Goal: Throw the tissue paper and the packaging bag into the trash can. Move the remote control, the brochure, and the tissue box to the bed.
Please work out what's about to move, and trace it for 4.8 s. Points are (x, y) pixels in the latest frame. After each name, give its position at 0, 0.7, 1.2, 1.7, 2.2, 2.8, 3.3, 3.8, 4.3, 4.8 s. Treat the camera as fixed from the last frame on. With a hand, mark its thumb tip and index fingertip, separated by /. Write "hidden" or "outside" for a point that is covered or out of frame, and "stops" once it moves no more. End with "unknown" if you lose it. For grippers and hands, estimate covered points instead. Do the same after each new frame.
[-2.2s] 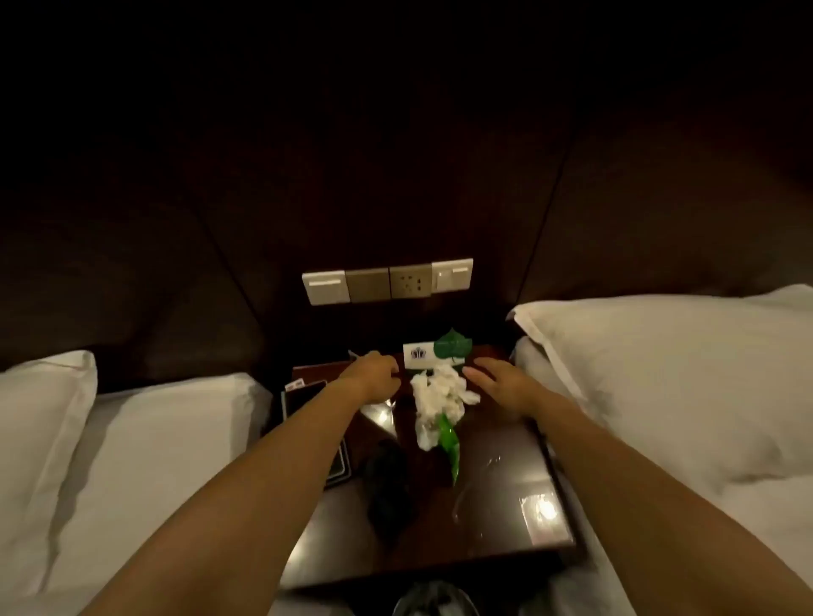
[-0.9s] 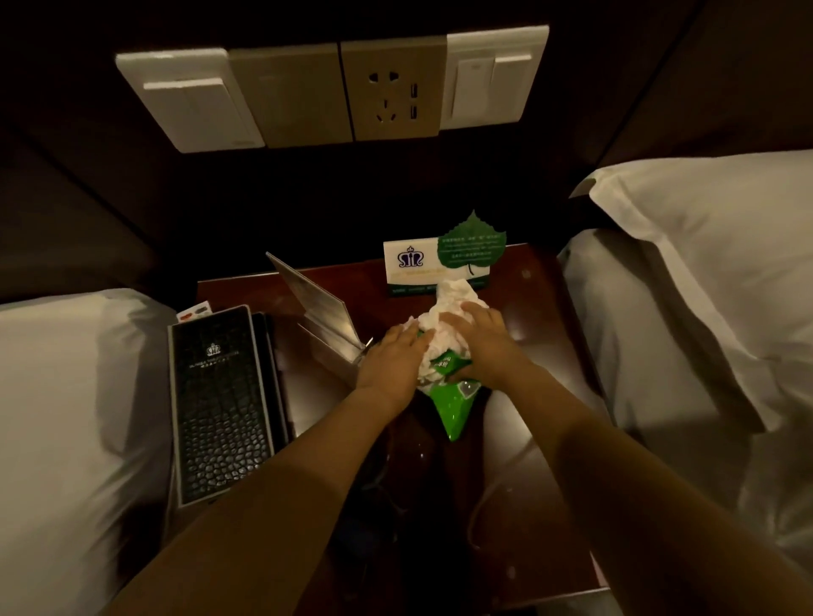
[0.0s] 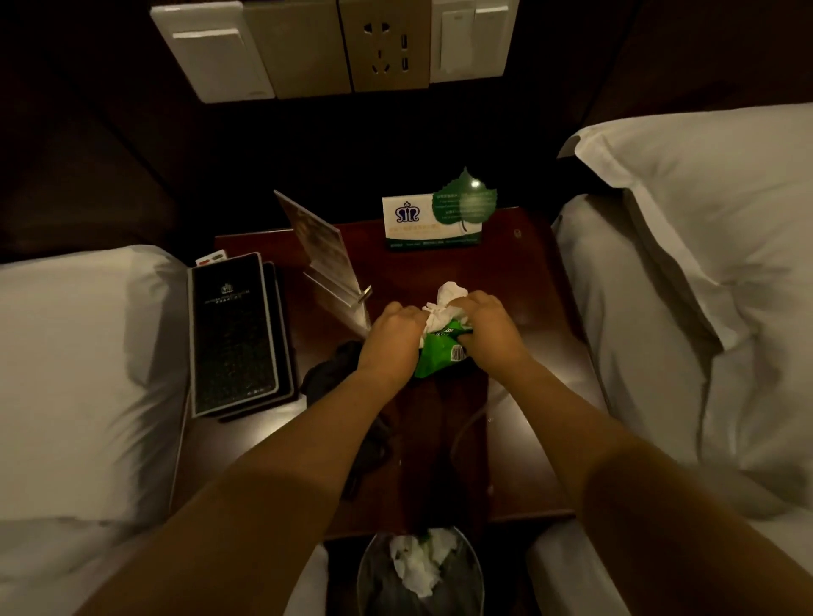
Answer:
crumpled white tissues with green wrapper: (442, 330) (415, 446) (416, 591) (426, 558) (414, 567) stops
black leather box: (235, 334) (235, 334) (235, 334) (235, 334) (235, 334) (235, 334) (235, 334) (235, 334) (235, 335) (69, 380)
left hand: (404, 332)/(417, 326) (363, 473)/(374, 459) outside/(383, 613) (412, 600)/(411, 546) (403, 591)/(401, 541) (312, 506)/(310, 446) (214, 367)/(187, 310) (225, 337)/(191, 303) (213, 327)/(167, 301) (30, 376)/outside
right hand: (464, 333)/(451, 307) (439, 468)/(423, 427) outside/(420, 585) (427, 591)/(433, 542) (413, 599)/(425, 538) (369, 498)/(386, 441) (273, 359)/(308, 315) (245, 327)/(278, 307) (222, 311)/(260, 298) (43, 354)/(89, 336)

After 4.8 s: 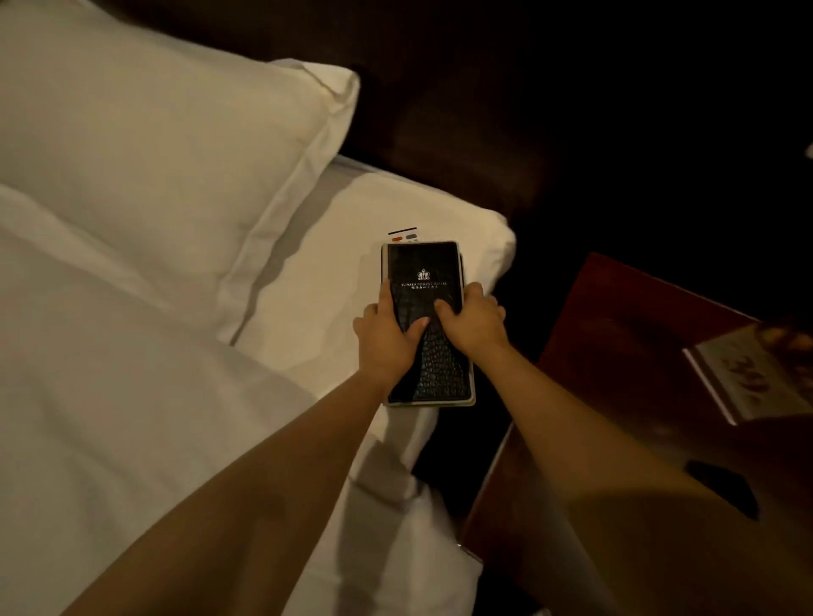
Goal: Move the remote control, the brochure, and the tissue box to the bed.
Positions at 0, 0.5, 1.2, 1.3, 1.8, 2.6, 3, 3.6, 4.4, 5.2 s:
black leather box: (427, 324) (348, 334) (339, 334) stops
brochure in acrylic stand: (760, 371) (760, 371) (760, 371) (760, 371) (740, 372) (750, 353) (695, 332) (402, 323) (196, 423) (188, 440)
left hand: (422, 313)/(389, 275) (338, 328)/(303, 300) (519, 347)/(507, 294) (573, 363)/(561, 312) (777, 401)/(759, 342) (760, 346)/(747, 343) (696, 326)/(692, 330) (362, 336)/(369, 339) (134, 455)/(145, 453) (257, 396)/(248, 360)
right hand: (438, 300)/(462, 296) (352, 314)/(372, 312) (565, 339)/(589, 312) (617, 370)/(641, 337) outside outside/(810, 410) (780, 367)/(754, 349) (450, 336)/(434, 322) (200, 426)/(202, 425) (301, 384)/(299, 346)

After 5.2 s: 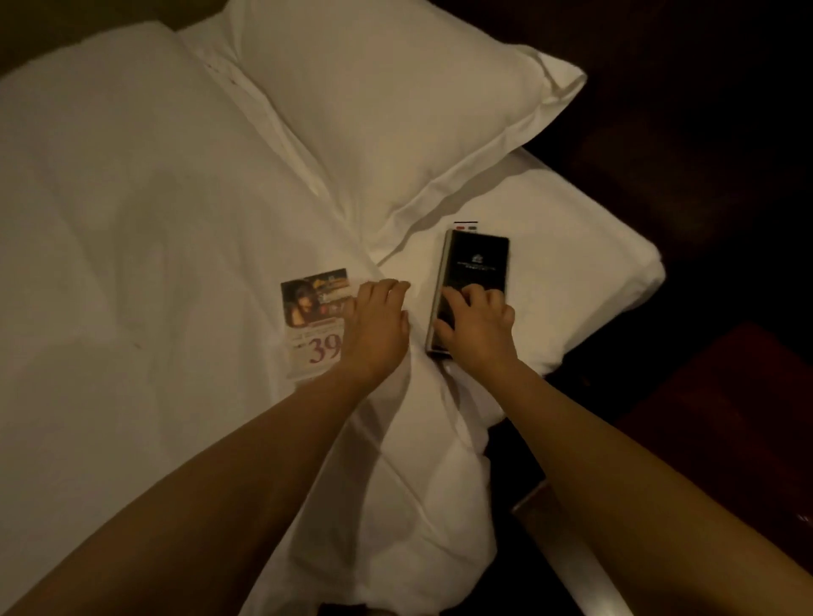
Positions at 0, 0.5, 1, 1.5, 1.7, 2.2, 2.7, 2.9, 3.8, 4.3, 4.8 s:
white card with green leaf: outside outside outside outside outside outside outside outside (449, 309) (412, 315) (429, 316)
left hand: (403, 308)/(404, 277) (607, 369)/(611, 330) outside outside outside outside outside outside/(809, 404) (407, 304)/(397, 294) (373, 326)/(358, 305) (418, 309)/(412, 279)
right hand: (437, 314)/(445, 284) (637, 385)/(655, 349) outside outside outside outside outside outside (493, 313)/(506, 300) (450, 311)/(461, 310) (469, 315)/(491, 289)

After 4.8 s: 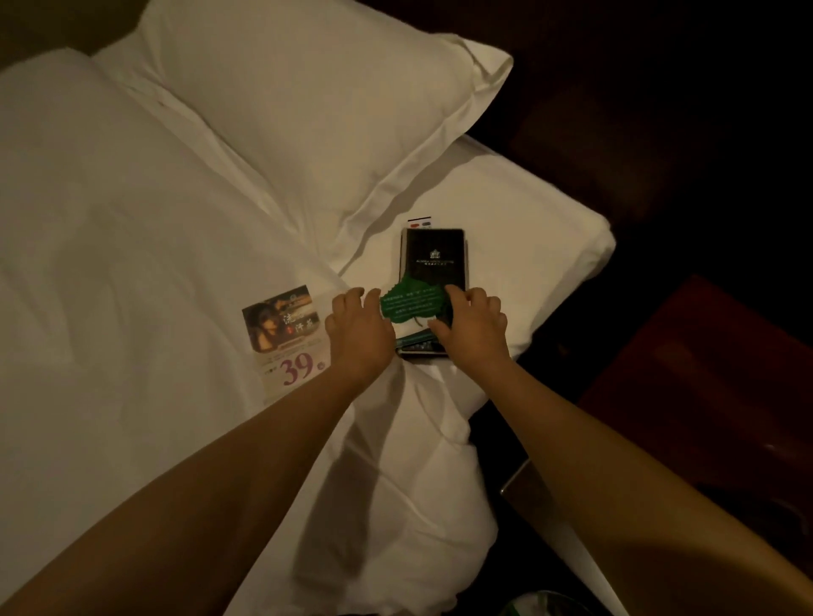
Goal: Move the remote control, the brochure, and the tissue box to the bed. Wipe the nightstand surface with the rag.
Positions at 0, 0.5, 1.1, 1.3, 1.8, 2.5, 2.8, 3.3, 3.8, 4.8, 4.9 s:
dark gray rag: (756, 514) (756, 514) (774, 545) (762, 550) outside outside outside outside outside outside outside
left hand: (382, 316)/(372, 286) (583, 332)/(583, 303) (743, 455)/(757, 423) (741, 473)/(764, 442) (807, 489)/outside (807, 491)/outside (806, 490)/outside outside (800, 487)/outside stops
right hand: (432, 314)/(450, 285) (634, 354)/(654, 336) (712, 533)/(760, 511) (711, 543)/(761, 519) outside outside outside outside outside outside (775, 610)/outside

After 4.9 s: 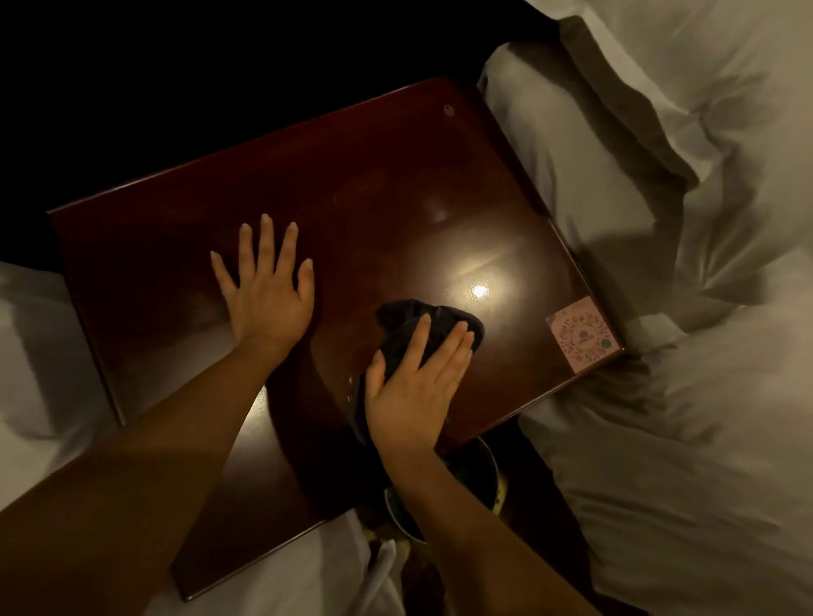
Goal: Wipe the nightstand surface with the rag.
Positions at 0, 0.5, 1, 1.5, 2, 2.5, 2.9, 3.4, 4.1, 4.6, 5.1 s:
dark gray rag: (413, 356) (393, 310) (381, 199) (456, 238) (432, 320) (390, 378) (308, 237) (261, 186) (319, 231) (396, 356) (355, 416)
left hand: (305, 262)/(286, 224) (304, 262)/(285, 223) (303, 261)/(286, 223) (309, 260)/(290, 221) (307, 258)/(288, 222) (252, 368)/(220, 330) (251, 370)/(222, 331) (253, 372)/(222, 335) (253, 370)/(223, 332) (253, 371)/(222, 331) (248, 436)/(216, 397)
right hand: (382, 353)/(429, 319) (359, 310)/(399, 267) (363, 200)/(374, 153) (441, 238)/(448, 192) (410, 325)/(419, 275) (358, 391)/(383, 337) (280, 246)/(298, 194) (234, 194)/(236, 141) (295, 236)/(312, 189) (369, 365)/(390, 315) (327, 428)/(353, 372)

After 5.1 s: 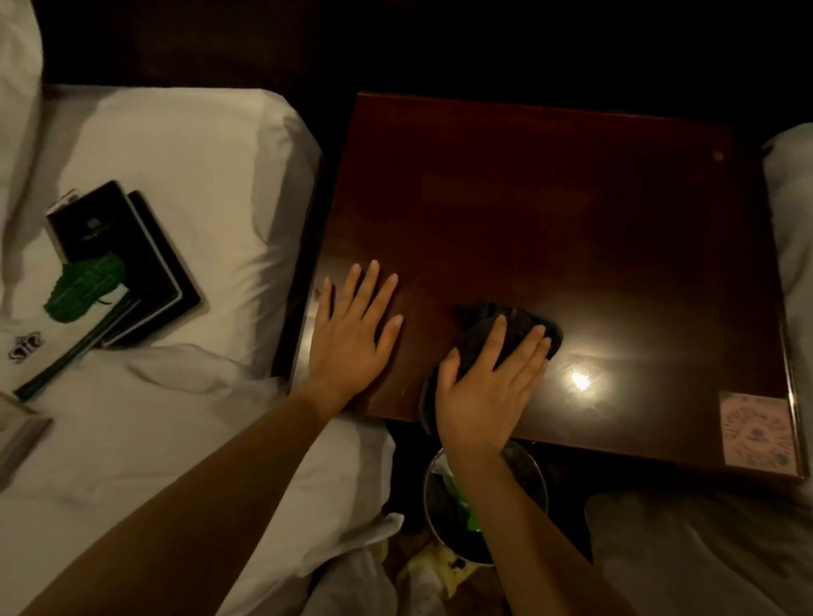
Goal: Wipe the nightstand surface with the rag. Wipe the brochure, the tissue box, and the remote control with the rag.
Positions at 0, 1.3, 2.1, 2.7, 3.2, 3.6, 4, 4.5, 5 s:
brochure in acrylic stand: (15, 434) (15, 434) (15, 434) (15, 434) outside outside outside outside hidden
dark gray rag: (485, 358) (422, 162) (306, 368) (56, 376) outside outside outside outside outside
left hand: (397, 318)/(391, 276) (396, 321)/(390, 280) (151, 325)/(152, 309) outside outside outside unknown
right hand: (457, 352)/(505, 322) (404, 165)/(413, 123) (325, 413)/(306, 378) (36, 339)/(20, 321) outside outside unknown

